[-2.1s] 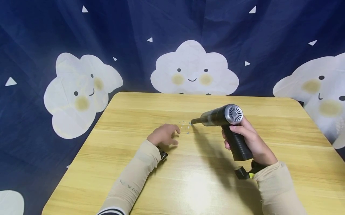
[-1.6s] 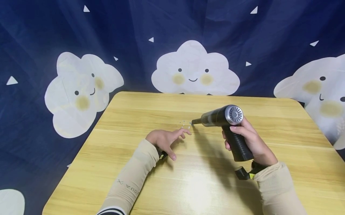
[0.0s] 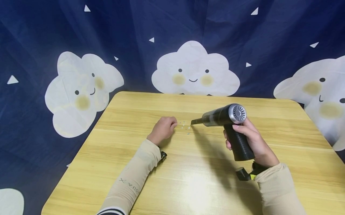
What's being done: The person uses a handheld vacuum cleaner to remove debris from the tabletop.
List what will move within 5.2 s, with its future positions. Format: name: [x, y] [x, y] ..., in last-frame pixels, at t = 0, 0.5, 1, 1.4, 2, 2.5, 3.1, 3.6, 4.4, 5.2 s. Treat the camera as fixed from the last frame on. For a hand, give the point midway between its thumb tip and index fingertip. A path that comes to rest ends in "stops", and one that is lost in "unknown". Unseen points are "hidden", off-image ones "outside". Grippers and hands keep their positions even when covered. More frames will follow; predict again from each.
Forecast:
black handheld vacuum cleaner: [226, 119] [224, 120] [223, 120] [224, 122] [225, 123] [223, 123] [220, 123] [219, 123] [217, 123] [213, 124]
left hand: [175, 126] [169, 128] [168, 127] [168, 133] [168, 135] [168, 136] [171, 125] [172, 124] [173, 116] [170, 104]
right hand: [230, 121] [228, 123] [226, 123] [228, 123] [229, 126] [227, 126] [224, 126] [223, 126] [221, 127] [217, 128]

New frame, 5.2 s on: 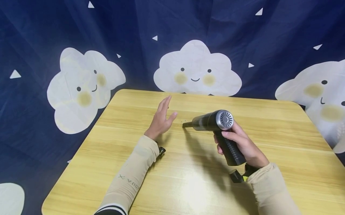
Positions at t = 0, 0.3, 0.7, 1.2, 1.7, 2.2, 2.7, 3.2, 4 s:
black handheld vacuum cleaner: [216, 124] [216, 123] [217, 122] [218, 121] [218, 121] [219, 120] [221, 120] [221, 119] [219, 117]
left hand: [173, 103] [172, 106] [169, 112] [172, 115] stops
right hand: [220, 127] [220, 128] [221, 126] [221, 124] [220, 124] [222, 123] [224, 122] [224, 122] [221, 119]

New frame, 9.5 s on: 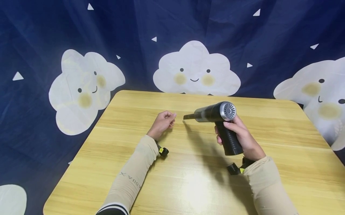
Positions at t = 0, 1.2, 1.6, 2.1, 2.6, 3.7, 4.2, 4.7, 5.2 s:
black handheld vacuum cleaner: [218, 116] [237, 108] [250, 107] [255, 107] [254, 107] [226, 111] [219, 117] [215, 123] [212, 127]
right hand: [220, 118] [229, 115] [239, 113] [243, 112] [241, 112] [231, 123] [227, 127] [219, 134] [216, 138]

